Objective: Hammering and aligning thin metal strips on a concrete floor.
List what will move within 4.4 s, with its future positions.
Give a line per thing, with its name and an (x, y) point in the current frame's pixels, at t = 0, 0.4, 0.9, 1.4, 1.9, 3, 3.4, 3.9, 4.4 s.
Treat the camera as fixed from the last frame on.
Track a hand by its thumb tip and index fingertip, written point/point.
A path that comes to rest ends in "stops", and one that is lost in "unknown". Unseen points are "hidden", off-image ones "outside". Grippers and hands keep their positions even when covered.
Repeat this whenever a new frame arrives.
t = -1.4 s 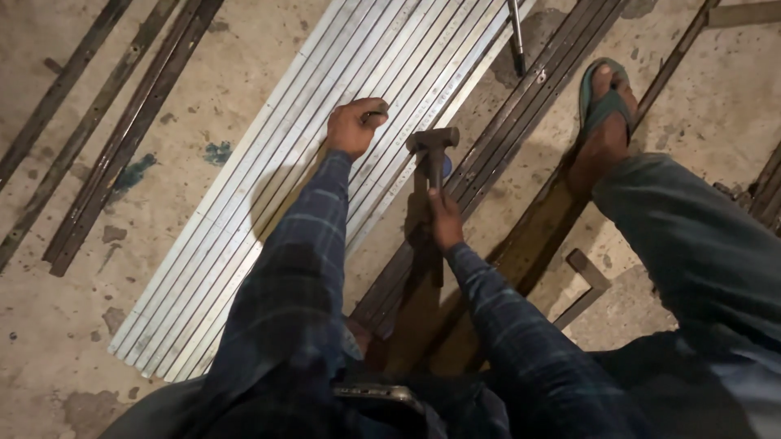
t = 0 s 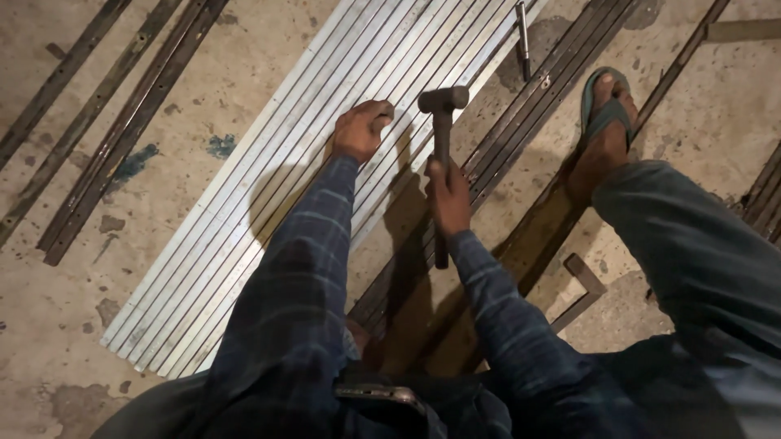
small sledge hammer: (442, 141) (440, 151) (436, 152) (436, 137) (438, 142) (435, 165) (448, 162) (441, 173) (449, 174)
small metal punch: (383, 116) (384, 116) (383, 115) (388, 116) (384, 112) (393, 112) (395, 116) (377, 105) (400, 117)
left hand: (386, 118)/(389, 107) (386, 116)/(390, 110) (384, 119)/(388, 106) (380, 124)/(390, 113) (384, 125)/(388, 120) (393, 120)/(395, 112) (390, 133)/(397, 113) (387, 104)/(389, 97) (412, 120)/(412, 107)
right hand: (436, 163)/(432, 173) (437, 171)/(434, 182) (432, 172)/(430, 181) (431, 158)/(430, 170) (428, 166)/(425, 180) (431, 182)/(431, 190) (434, 183)/(443, 176) (436, 198)/(434, 197) (444, 195)/(438, 200)

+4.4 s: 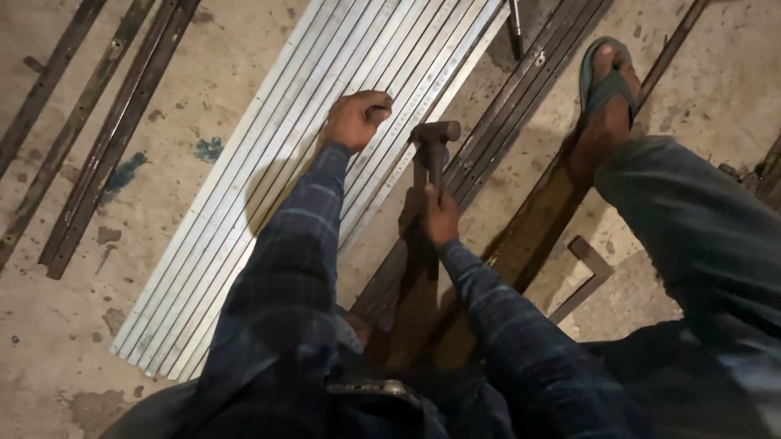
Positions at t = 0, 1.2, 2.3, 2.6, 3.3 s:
small metal punch: (376, 111) (372, 115) (374, 117) (378, 118) (357, 108)
left hand: (388, 112)/(387, 100) (379, 116)/(381, 103) (383, 116)/(386, 107) (371, 126)/(381, 118) (365, 112)/(366, 108)
right hand: (431, 185)/(426, 190) (423, 183)/(425, 189) (426, 186)/(426, 193) (418, 180)/(421, 184) (412, 181)/(416, 183)

